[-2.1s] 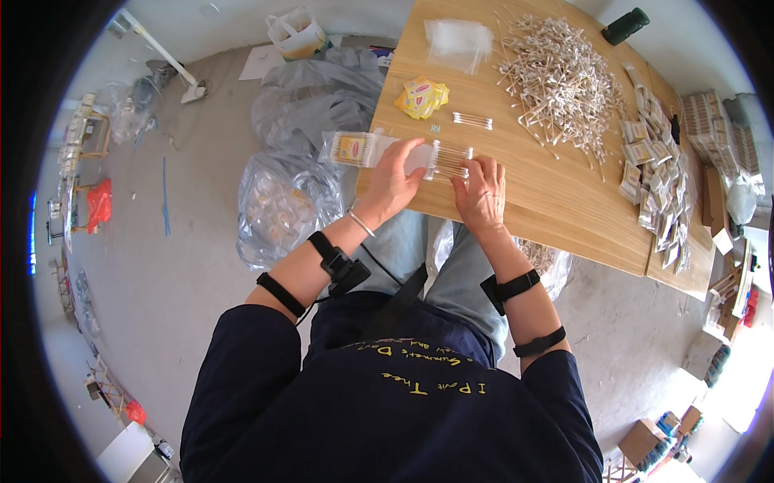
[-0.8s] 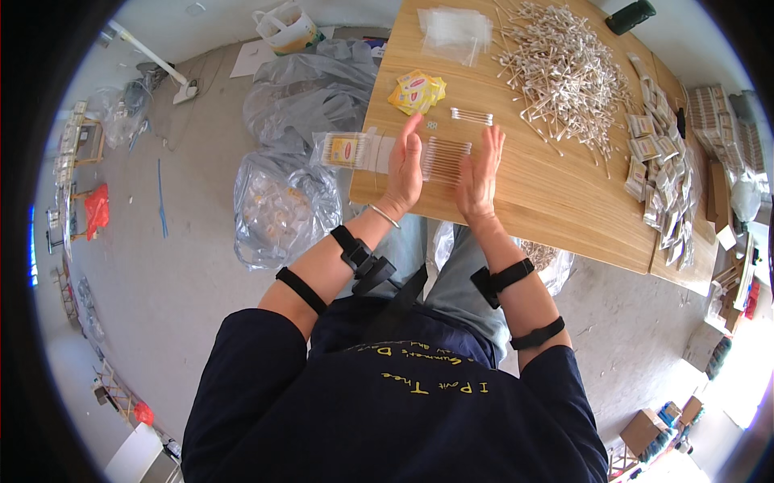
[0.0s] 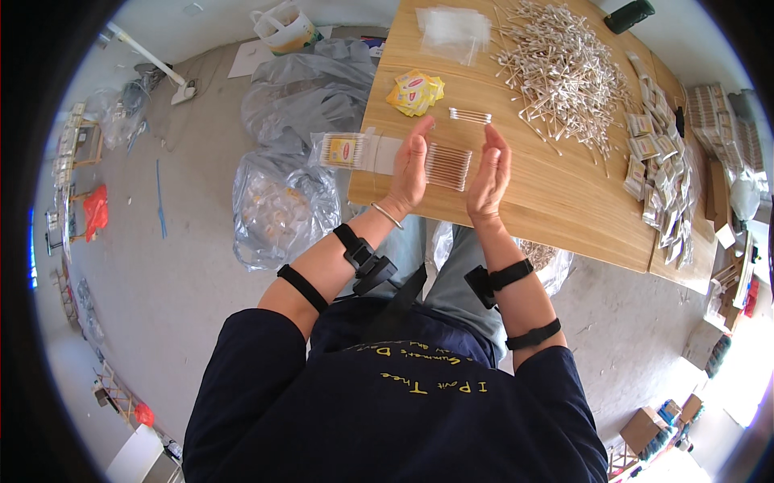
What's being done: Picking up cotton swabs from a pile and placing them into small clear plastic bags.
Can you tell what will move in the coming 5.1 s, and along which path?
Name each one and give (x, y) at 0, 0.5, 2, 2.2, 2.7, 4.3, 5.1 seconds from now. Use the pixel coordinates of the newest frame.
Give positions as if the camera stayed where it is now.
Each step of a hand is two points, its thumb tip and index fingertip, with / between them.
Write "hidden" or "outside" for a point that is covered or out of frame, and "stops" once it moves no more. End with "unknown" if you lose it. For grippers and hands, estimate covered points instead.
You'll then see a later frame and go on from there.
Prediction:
left hand: (416, 135)/(430, 119) (421, 140)/(435, 124) (449, 221)/(440, 177) (449, 219)/(442, 175) (456, 212)/(442, 165) (462, 199)/(443, 153) (463, 188)/(442, 153)
right hand: (495, 149)/(492, 129) (481, 156)/(490, 134) (424, 200)/(458, 149) unknown

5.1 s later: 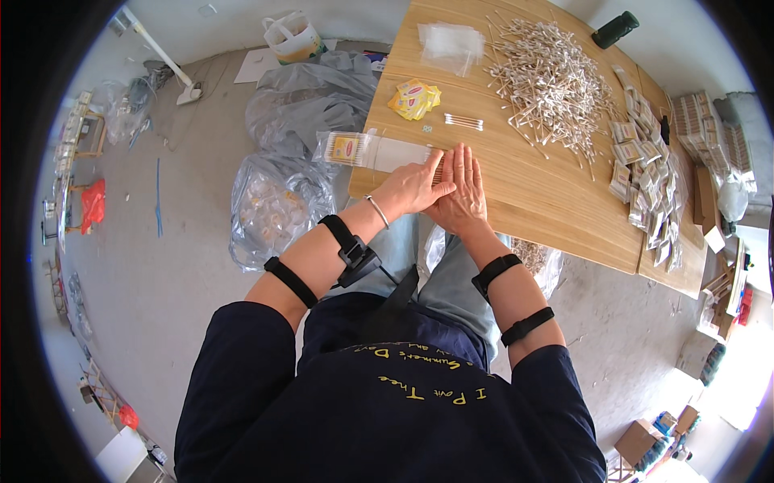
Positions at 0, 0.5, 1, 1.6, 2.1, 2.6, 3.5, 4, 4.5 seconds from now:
left hand: (455, 184)/(436, 153) (436, 141)/(431, 136) (427, 147)/(429, 138) (423, 157)/(424, 146) (431, 146)/(423, 140) (445, 215)/(444, 209) (421, 149)/(419, 131) (403, 141)/(416, 129) (417, 149)/(426, 131)
right hand: (419, 195)/(451, 150) (410, 197)/(451, 147) (436, 181)/(455, 148) (452, 160)/(452, 156) (452, 151)/(453, 147) (461, 152)/(461, 151) (453, 158)/(452, 145) (462, 158)/(477, 137) (419, 185)/(448, 154)

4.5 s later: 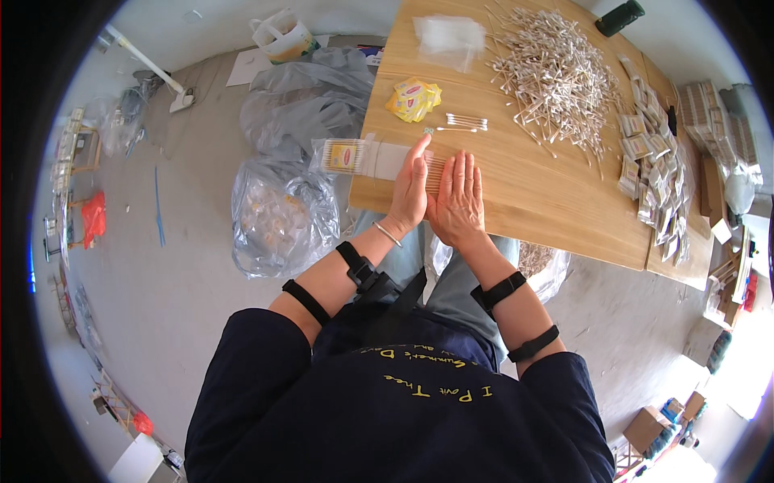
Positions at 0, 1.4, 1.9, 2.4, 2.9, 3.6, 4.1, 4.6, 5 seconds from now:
row of cotton swabs: (437, 173) (391, 162) (392, 162) (377, 160) (370, 159) (373, 159) hidden hidden hidden
left hand: (420, 158)/(428, 136) (371, 143)/(385, 124) (378, 146)/(386, 126) (340, 140)/(337, 129) unknown
right hand: (424, 193)/(452, 159) (382, 185)/(408, 147) (383, 184)/(406, 148) (371, 188)/(398, 145) (361, 181)/(387, 143) (379, 144)/(403, 116) (356, 150)/(369, 118) (354, 150)/(354, 129) (347, 148)/(349, 130)

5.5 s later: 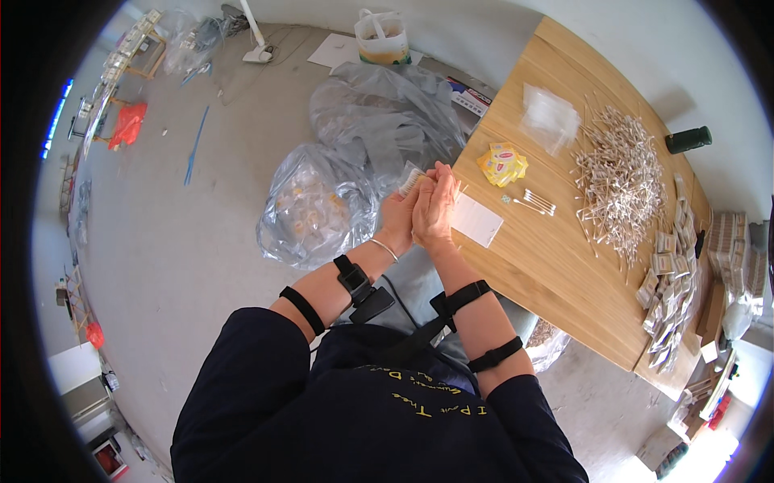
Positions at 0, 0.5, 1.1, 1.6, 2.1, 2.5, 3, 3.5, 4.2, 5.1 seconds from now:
small clear bag with yellow label: (412, 181) (411, 181) (420, 186) (418, 178) (406, 182) (476, 213) (477, 284) (502, 274) (507, 278) (511, 267)
left hand: (425, 185)/(429, 185) (422, 185)/(427, 184) (418, 165)/(421, 172) (414, 165)/(416, 178) (399, 164)/(407, 171) (477, 212)/(484, 209) (493, 300)/(504, 285) (511, 290)/(516, 282) (505, 290)/(511, 281) (514, 281)/(518, 269)
right hand: (426, 181)/(434, 164) (428, 179)/(433, 164) (426, 185)/(439, 165) (409, 185)/(439, 157) (453, 151)/(423, 148) (506, 184)/(498, 193) (475, 260)/(487, 255) (517, 277)/(523, 269) (530, 288)/(542, 285) (524, 276)/(526, 270)

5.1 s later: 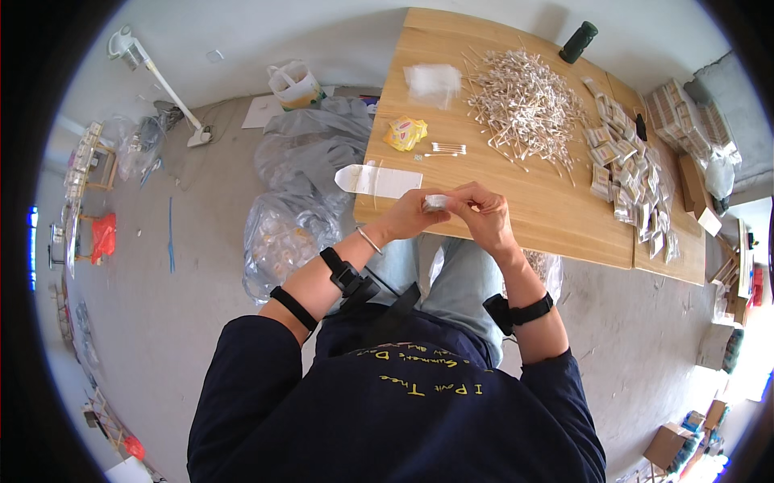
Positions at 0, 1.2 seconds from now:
left hand: (450, 218)/(452, 208) (431, 209)/(437, 205)

